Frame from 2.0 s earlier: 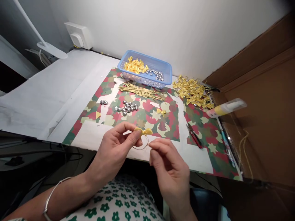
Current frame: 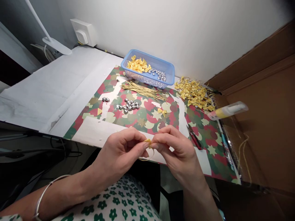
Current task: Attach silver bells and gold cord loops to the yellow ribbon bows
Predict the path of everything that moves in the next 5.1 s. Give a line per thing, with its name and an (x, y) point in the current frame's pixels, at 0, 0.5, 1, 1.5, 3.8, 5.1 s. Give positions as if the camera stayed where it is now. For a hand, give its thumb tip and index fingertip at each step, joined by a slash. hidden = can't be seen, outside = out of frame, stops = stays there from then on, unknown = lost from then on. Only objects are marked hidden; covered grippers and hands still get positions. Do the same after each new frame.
yellow ribbon bow with silver bell and gold loop: (148, 142) (151, 148) (150, 156) (151, 149) hidden (144, 135)
sewing needle with thread: (151, 144) (167, 130) hidden hidden hidden hidden
left hand: (151, 141)/(151, 148) (151, 141)/(149, 151) (154, 149)/(150, 159) (151, 145)/(149, 154) (148, 144)/(145, 154) (143, 136)/(139, 147)
right hand: (154, 141)/(152, 147) (170, 126)/(169, 132) (188, 102)/(189, 110) (150, 151)/(150, 157) (146, 149)/(137, 152) (152, 142)/(144, 139)

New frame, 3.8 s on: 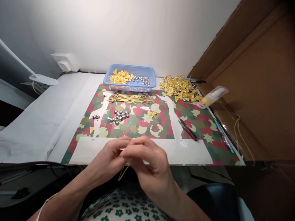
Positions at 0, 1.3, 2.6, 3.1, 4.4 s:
yellow ribbon bow with silver bell and gold loop: hidden (132, 142) (130, 154) (134, 150) (133, 145)
left hand: (137, 150)/(136, 160) (130, 143)/(129, 155) (130, 142)/(127, 157) (136, 149)/(138, 159) (134, 145)/(129, 157)
right hand: (130, 156)/(121, 161) (142, 147)/(133, 146) (142, 150)/(132, 158) (141, 144)/(135, 149) (148, 129)/(149, 136)

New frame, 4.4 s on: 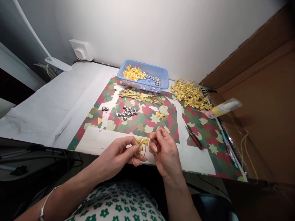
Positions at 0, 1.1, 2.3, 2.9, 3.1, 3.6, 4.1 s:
yellow ribbon bow with silver bell and gold loop: (142, 143) (145, 145) (135, 149) (132, 145) (130, 140) (131, 141) (157, 150)
sewing needle with thread: hidden hidden (140, 140) (147, 137) (165, 138) (204, 147) (193, 149)
left hand: (144, 143)/(137, 154) (138, 149)/(131, 160) (137, 147)/(134, 148) (133, 142)/(129, 147) (129, 137)/(127, 141) (130, 137)/(128, 140) (155, 147)/(156, 148)
right hand: (158, 129)/(157, 136) (154, 135)/(153, 142) (145, 135)/(145, 144) (152, 137)/(151, 146) (169, 137)/(168, 145) (208, 144)/(207, 148) (193, 139)/(192, 137)

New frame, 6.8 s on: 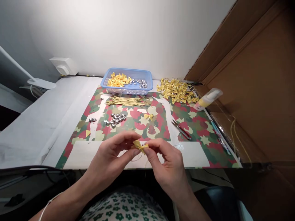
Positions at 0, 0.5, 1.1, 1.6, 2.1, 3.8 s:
yellow ribbon bow with silver bell and gold loop: (141, 147) (136, 146) (139, 153) (142, 156) (134, 147) hidden
left hand: (140, 146)/(139, 138) (134, 144)/(134, 135) (131, 137)/(135, 131) (142, 150)/(140, 131) (128, 143)/(129, 124) (130, 141)/(134, 141)
right hand: (147, 148)/(144, 149) (142, 159)/(132, 155) (146, 146)/(142, 141) (144, 142)/(144, 133) (136, 134)/(137, 135) (176, 103)/(179, 101)

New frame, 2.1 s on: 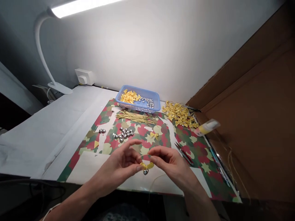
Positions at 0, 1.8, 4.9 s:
left hand: (142, 162)/(141, 142) (136, 159)/(139, 159) (149, 164)/(147, 170)
right hand: (149, 154)/(148, 155) (179, 126)/(181, 124) (162, 175)/(163, 184)

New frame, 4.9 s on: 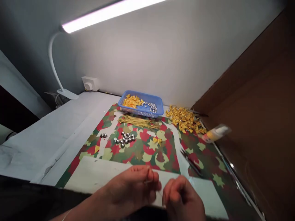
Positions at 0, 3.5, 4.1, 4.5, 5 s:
left hand: (150, 173)/(149, 180) (136, 194)/(125, 184) (130, 169)/(137, 175) (133, 166)/(138, 172) (161, 140)/(160, 136)

